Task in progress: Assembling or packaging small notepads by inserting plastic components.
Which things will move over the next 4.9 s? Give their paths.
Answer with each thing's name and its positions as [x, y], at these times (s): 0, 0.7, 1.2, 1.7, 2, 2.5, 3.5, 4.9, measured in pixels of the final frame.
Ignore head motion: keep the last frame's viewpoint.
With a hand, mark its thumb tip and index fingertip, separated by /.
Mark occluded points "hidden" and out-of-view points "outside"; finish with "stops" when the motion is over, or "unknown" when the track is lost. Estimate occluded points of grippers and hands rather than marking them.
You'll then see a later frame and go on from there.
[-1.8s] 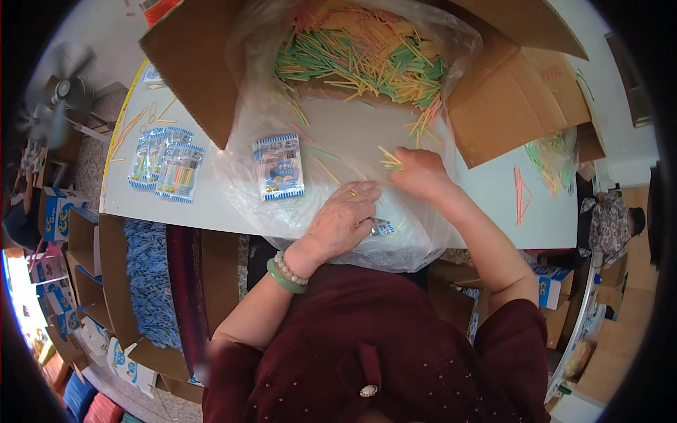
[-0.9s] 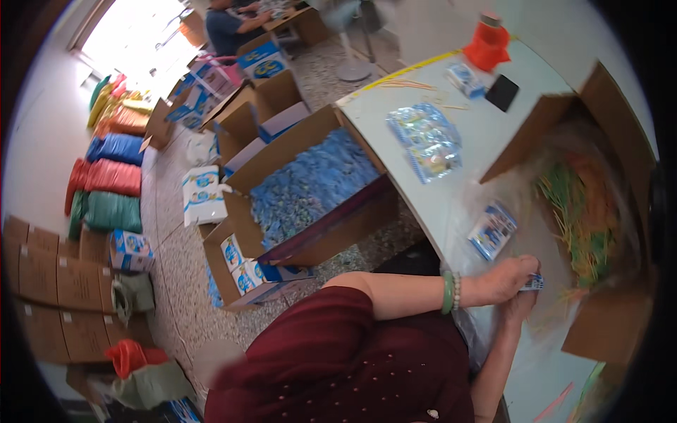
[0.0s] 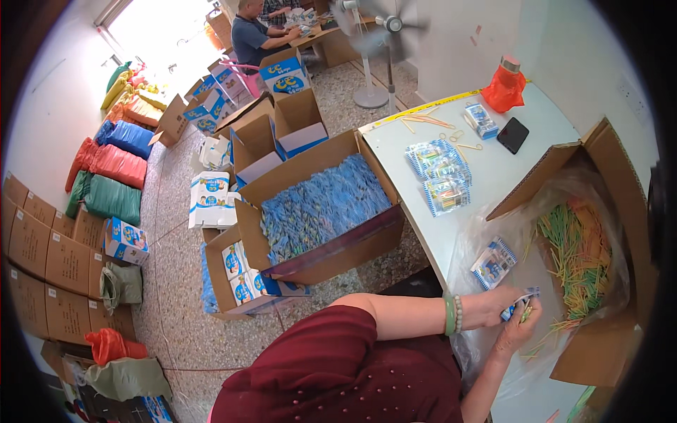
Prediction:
blue-and-white plastic packet: [519, 304] [522, 304] [518, 299] [505, 279] [480, 328] [478, 330] [512, 297] [509, 301]
bundle of mostly yellow plastic sticks: [527, 312] [535, 310] [531, 311] [520, 303] [505, 279] [542, 300] [529, 312] [551, 322]
left hand: [525, 296]/[528, 301] [524, 296]/[531, 298] [522, 289]/[534, 278] [502, 260]/[509, 263] [484, 319]/[481, 316] [481, 321]/[482, 317] [508, 296]/[517, 292] [504, 303]/[496, 300]
right hand: [522, 305]/[532, 297] [524, 309]/[525, 301] [517, 305]/[512, 303] [515, 301]/[519, 300] [505, 291]/[512, 288] [528, 297]/[527, 298] [519, 304]/[526, 301] [562, 312]/[559, 310]

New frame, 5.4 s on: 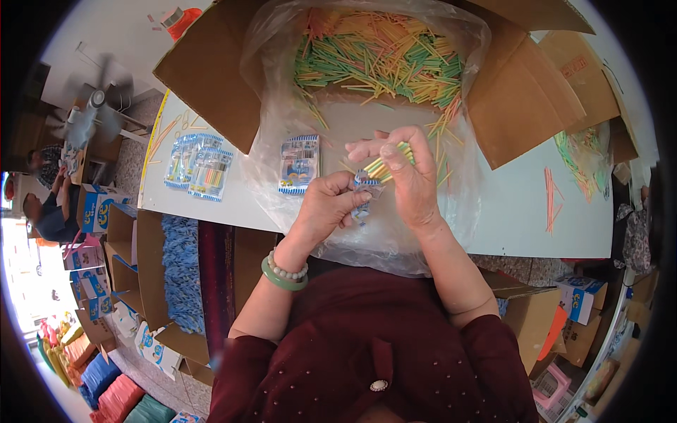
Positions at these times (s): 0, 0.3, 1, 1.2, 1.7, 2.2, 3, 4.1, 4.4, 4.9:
blue-and-white plastic packet: [364, 198] [372, 201] [370, 200] [372, 198] [374, 178] [393, 180] [219, 159] [210, 171] stops
bundle of mostly yellow plastic sticks: [387, 163] [390, 166] [379, 174] [381, 171] [377, 175] hidden hidden [210, 174] stops
blue-and-white plastic packet: hidden hidden hidden hidden hidden hidden [302, 163] [322, 163] [348, 151] [309, 161]
left hand: [369, 194]/[363, 197] [375, 199]/[369, 205] [372, 201]/[372, 203] [371, 201]/[373, 201] [358, 181]/[372, 167] [388, 193]/[387, 165] [226, 162]/[220, 164] [300, 163]/[299, 160] [288, 157]/[281, 149] [313, 161]/[316, 152]
right hand: [390, 144]/[390, 144] [394, 145]/[393, 145] [382, 154]/[378, 159] [375, 167]/[374, 169] [380, 188]/[376, 166] [396, 184]/[391, 178] [317, 183]/[322, 176] [338, 148]/[330, 148] [357, 139]/[357, 147] [325, 123]/[334, 127]

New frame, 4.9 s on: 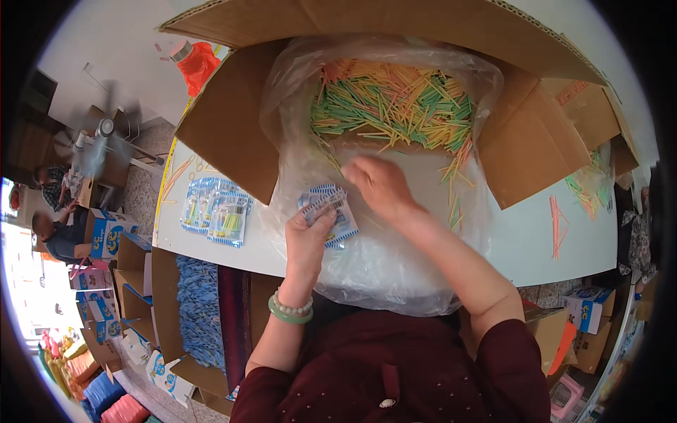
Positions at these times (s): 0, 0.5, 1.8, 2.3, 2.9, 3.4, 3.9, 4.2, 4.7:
blue-and-white plastic packet: [331, 211] [351, 220] [350, 219] [351, 222] [411, 221] [399, 237] [381, 218] [379, 218] [375, 217]
bundle of mostly green plastic sticks: hidden hidden hidden [412, 87] [407, 146] [400, 197] [414, 194] [415, 195] [424, 195]
left hand: [335, 212]/[337, 202] [353, 221]/[355, 209] [349, 219]/[353, 210] [348, 224]/[354, 210] [398, 213]/[409, 204] [389, 225]/[401, 218] [370, 224]/[377, 209] [369, 207]/[379, 200] [374, 220]/[369, 223]
right hand: [345, 173]/[354, 176] [345, 129]/[349, 122] [374, 112]/[374, 111] [400, 91]/[406, 86] [382, 199]/[390, 185] [386, 207]/[383, 188] [398, 196]/[401, 190] [401, 195]/[402, 191] [419, 184]/[420, 181]

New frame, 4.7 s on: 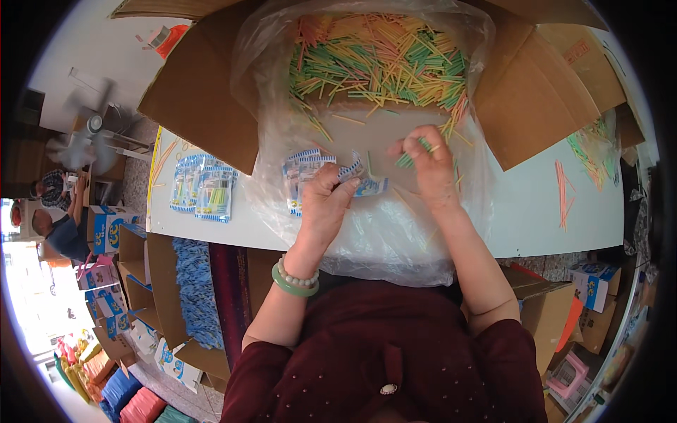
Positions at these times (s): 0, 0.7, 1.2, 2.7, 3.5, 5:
blue-and-white plastic packet: [361, 180] [375, 194] [375, 197] [371, 177] [213, 187] [218, 198]
bundle of mostly green plastic sticks: [414, 154] [397, 166] [395, 175] [368, 180] hidden [219, 203]
left hand: [360, 184]/[355, 187] [375, 196]/[365, 204] [376, 205]/[372, 204] [364, 187]/[370, 178] [224, 190]/[220, 192] [308, 203]/[306, 190]
right hand: [406, 142]/[407, 139] [400, 150]/[400, 151] [398, 152]/[399, 158] [377, 189]/[379, 177] [311, 210]/[308, 203] [372, 71]/[378, 71]

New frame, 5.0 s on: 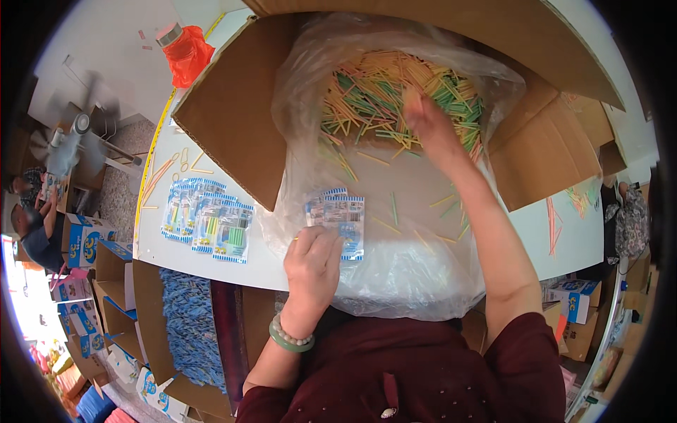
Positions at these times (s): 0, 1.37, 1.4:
blue-and-white plastic packet: [343, 226] [306, 205] [299, 203]
left hand: [335, 243]/[335, 230] [317, 218]/[291, 208] [305, 217]/[280, 210]
right hand: [406, 112]/[408, 112] [369, 210]/[370, 204] [361, 208]/[361, 203]

